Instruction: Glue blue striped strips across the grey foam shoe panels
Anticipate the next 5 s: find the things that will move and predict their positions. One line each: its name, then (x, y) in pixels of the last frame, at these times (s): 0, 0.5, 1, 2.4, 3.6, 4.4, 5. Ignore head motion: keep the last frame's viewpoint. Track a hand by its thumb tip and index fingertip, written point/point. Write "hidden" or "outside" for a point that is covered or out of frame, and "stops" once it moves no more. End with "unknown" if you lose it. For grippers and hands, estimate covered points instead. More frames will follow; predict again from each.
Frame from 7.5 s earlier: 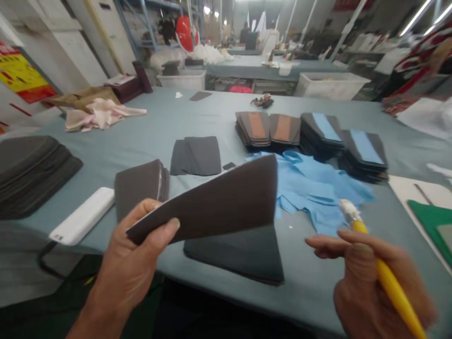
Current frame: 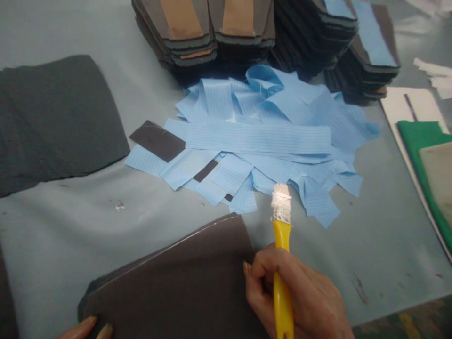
yellow-handled glue brush: (282, 259) (283, 257) (280, 262) (264, 266) (254, 311) (244, 268) (251, 258)
grey foam shoe panel: (180, 287) (180, 288) (184, 289) (189, 296) (188, 288) stops
right hand: (259, 266)/(258, 284) (259, 264)/(257, 281) (249, 265)/(256, 282) (249, 286)/(235, 281) (221, 311)/(206, 325) (214, 288)/(214, 271) (227, 274)/(213, 272)

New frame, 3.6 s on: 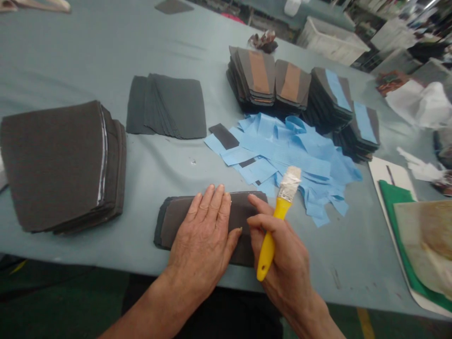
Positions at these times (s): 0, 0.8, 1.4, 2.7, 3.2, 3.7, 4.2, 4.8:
yellow-handled glue brush: (278, 221) (269, 212) (272, 212) hidden hidden hidden (212, 219) (202, 214)
left hand: (237, 224)/(229, 194) (234, 227)/(225, 196) (216, 223)/(210, 191) (269, 298)/(260, 251) (255, 291)/(248, 249) (251, 272)/(237, 226) (246, 266)/(237, 226) (245, 267)/(235, 224)
right hand: (253, 227)/(247, 225) (244, 223)/(245, 215) (251, 222)/(246, 213) unknown

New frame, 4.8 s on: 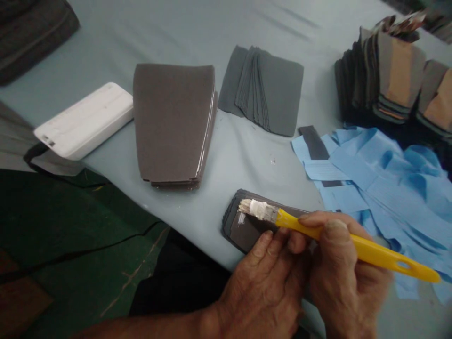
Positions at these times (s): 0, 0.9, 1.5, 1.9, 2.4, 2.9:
yellow-handled glue brush: (332, 239) (331, 250) (356, 266) (399, 304) (328, 294) outside
left hand: (308, 295)/(314, 247) (306, 295)/(314, 254) (309, 290)/(314, 248) (317, 300)/(315, 249) unknown
right hand: (324, 213)/(300, 227) (320, 222)/(294, 240) (331, 240)/(303, 239) (359, 265)/(323, 270) (296, 261)/(280, 277) outside

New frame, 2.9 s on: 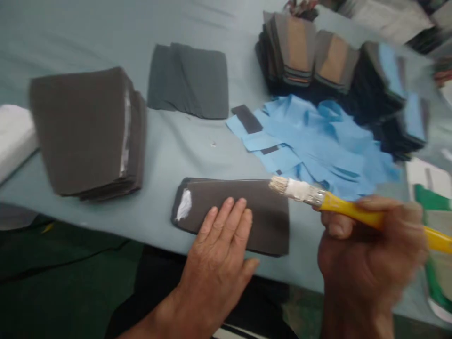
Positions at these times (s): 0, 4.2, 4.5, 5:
yellow-handled glue brush: (360, 214) outside hidden hidden
blue striped strip: hidden (366, 109) (394, 95) hidden
left hand: (258, 250)/(252, 212) (277, 209)/(270, 179) unknown
right hand: (402, 204)/(359, 214) (424, 79)/(442, 91) outside unknown

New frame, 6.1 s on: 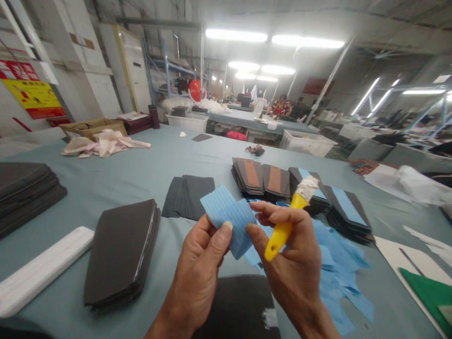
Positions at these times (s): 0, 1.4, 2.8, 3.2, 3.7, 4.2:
yellow-handled glue brush: (290, 218) (297, 191) (233, 289) (227, 300) (210, 294) (210, 286)
blue striped strip: (220, 209) (230, 222) (206, 285) (202, 322) (194, 325) (195, 315)
blue striped strip: (242, 231) (280, 223) hidden hidden hidden hidden
left hand: (236, 220)/(239, 212) (230, 222)/(222, 220) (229, 317)/(232, 311) outside outside outside
right hand: (248, 223)/(267, 225) (281, 201)/(283, 201) (207, 276)/(218, 286) (201, 302)/(216, 307) (191, 313)/(200, 310) (190, 308)/(201, 301)

